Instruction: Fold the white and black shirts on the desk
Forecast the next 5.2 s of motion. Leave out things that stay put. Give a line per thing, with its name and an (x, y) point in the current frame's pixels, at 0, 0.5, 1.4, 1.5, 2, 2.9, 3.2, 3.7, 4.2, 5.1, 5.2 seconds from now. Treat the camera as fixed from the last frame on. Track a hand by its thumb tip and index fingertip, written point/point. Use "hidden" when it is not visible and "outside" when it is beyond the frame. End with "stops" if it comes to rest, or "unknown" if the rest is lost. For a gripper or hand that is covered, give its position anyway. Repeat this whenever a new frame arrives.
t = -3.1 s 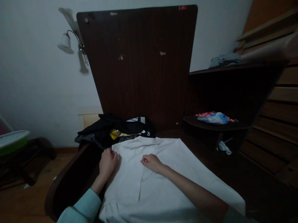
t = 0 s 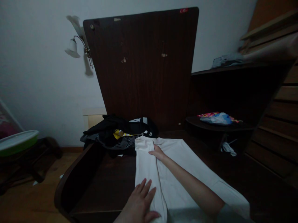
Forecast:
white shirt: (171, 181) (168, 179) (167, 180) (168, 180) (167, 181) (168, 184) (170, 189) (170, 174) (172, 183) stops
left hand: (157, 216)/(156, 189) (136, 145)/(135, 143) (137, 150)/(137, 148) (136, 150)/(138, 146) (137, 149)/(139, 140) (153, 159)/(157, 159) (148, 156)/(152, 154) (145, 154)/(149, 153) (149, 156)/(152, 156) (138, 209)/(139, 211) (138, 208)/(138, 213)

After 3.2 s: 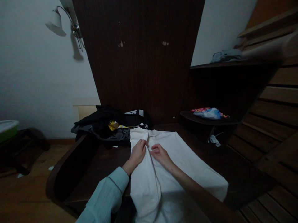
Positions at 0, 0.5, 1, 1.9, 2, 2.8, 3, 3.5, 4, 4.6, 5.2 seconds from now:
white shirt: (163, 177) (164, 164) (165, 171) (165, 169) (165, 169) (164, 170) (165, 170) (161, 185) (170, 173) (167, 174) (166, 173)
left hand: (143, 147)/(147, 146) (140, 146)/(144, 145) (144, 148)/(147, 147) (134, 195)/(134, 197) (134, 195)/(134, 198) (131, 179)/(133, 178) (140, 156)/(143, 149) (142, 145)/(142, 141) (144, 147)/(142, 140) (154, 147)/(154, 140) (159, 155)/(161, 149)
right hand: (150, 152)/(151, 149) (153, 184)/(152, 172) (159, 190)/(151, 190) (155, 185)/(151, 185) (154, 185)/(151, 185) (155, 193)/(153, 189) (155, 191)/(153, 189) (152, 172)/(154, 169) (151, 175)/(151, 171) (188, 148)/(190, 147) (175, 147)/(170, 142)

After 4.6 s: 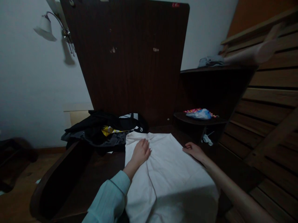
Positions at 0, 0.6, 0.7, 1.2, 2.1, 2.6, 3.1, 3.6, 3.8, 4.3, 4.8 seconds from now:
white shirt: (163, 177) (163, 176) (158, 177) (155, 177) (154, 175) (156, 177) stops
left hand: (150, 150)/(150, 143) (154, 157)/(157, 152) (153, 153)/(155, 153) (149, 143)/(148, 142) unknown
right hand: (183, 149)/(184, 147) (170, 149)/(165, 144) (163, 155)/(157, 149) (167, 172)/(165, 166) (164, 222)/(155, 216) (162, 142)/(158, 140) (154, 134)/(152, 133) (143, 140)/(142, 140) (142, 136)/(142, 137) (149, 137)/(148, 138) (149, 137)/(148, 137)

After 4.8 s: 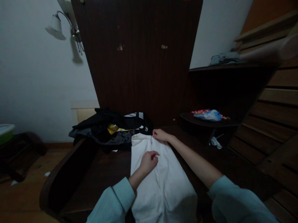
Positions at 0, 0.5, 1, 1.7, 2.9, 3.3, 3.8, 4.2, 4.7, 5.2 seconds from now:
white shirt: (162, 178) (160, 176) (156, 174) (157, 176) (157, 173) (157, 174) (158, 174) (158, 175) (158, 175) (159, 177)
left hand: (156, 159)/(159, 155) (145, 147)/(147, 145) (134, 135)/(134, 137) (138, 146)/(137, 142) (148, 148)/(150, 141) (150, 150)/(155, 148) (150, 151)/(156, 145) (156, 150)/(156, 145) (159, 150)/(161, 151) (152, 149)/(155, 145)
right hand: (154, 137)/(153, 137) (153, 138)/(150, 136) (155, 138)/(154, 136) (150, 142)/(149, 142) (152, 141)/(150, 139) (163, 136)/(163, 136) (163, 135)/(162, 136) (162, 137)/(163, 137) (162, 138)/(163, 140) (163, 143)/(163, 140)

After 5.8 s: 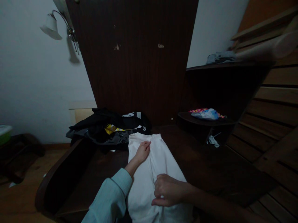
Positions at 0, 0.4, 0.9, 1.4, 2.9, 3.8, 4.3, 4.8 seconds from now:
white shirt: (154, 172) (155, 174) (156, 175) (157, 175) (157, 175) (155, 170) (151, 163) (152, 166)
left hand: (149, 147)/(152, 143) (151, 148)/(152, 145) (151, 149)/(152, 142) (152, 149)/(152, 142) (152, 149)/(154, 144) (134, 134)/(136, 137) (141, 126)/(139, 117) (140, 162)/(134, 164)
right hand: (155, 205)/(162, 201) (150, 210)/(152, 207) (161, 140)/(161, 141) (162, 139)/(162, 140) (159, 132)/(161, 133) (160, 132)/(158, 134) unknown

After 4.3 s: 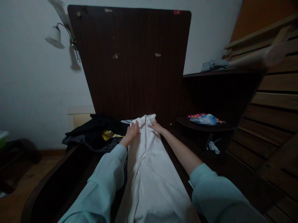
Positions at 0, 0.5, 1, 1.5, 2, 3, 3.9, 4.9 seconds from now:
white shirt: (149, 170) (149, 175) (152, 180) (153, 178) (151, 176) stops
left hand: (139, 132)/(138, 122) (137, 170)/(132, 172) (132, 186)/(131, 184) (144, 199)/(147, 196) (135, 159)/(135, 149) (135, 153)/(135, 146) stops

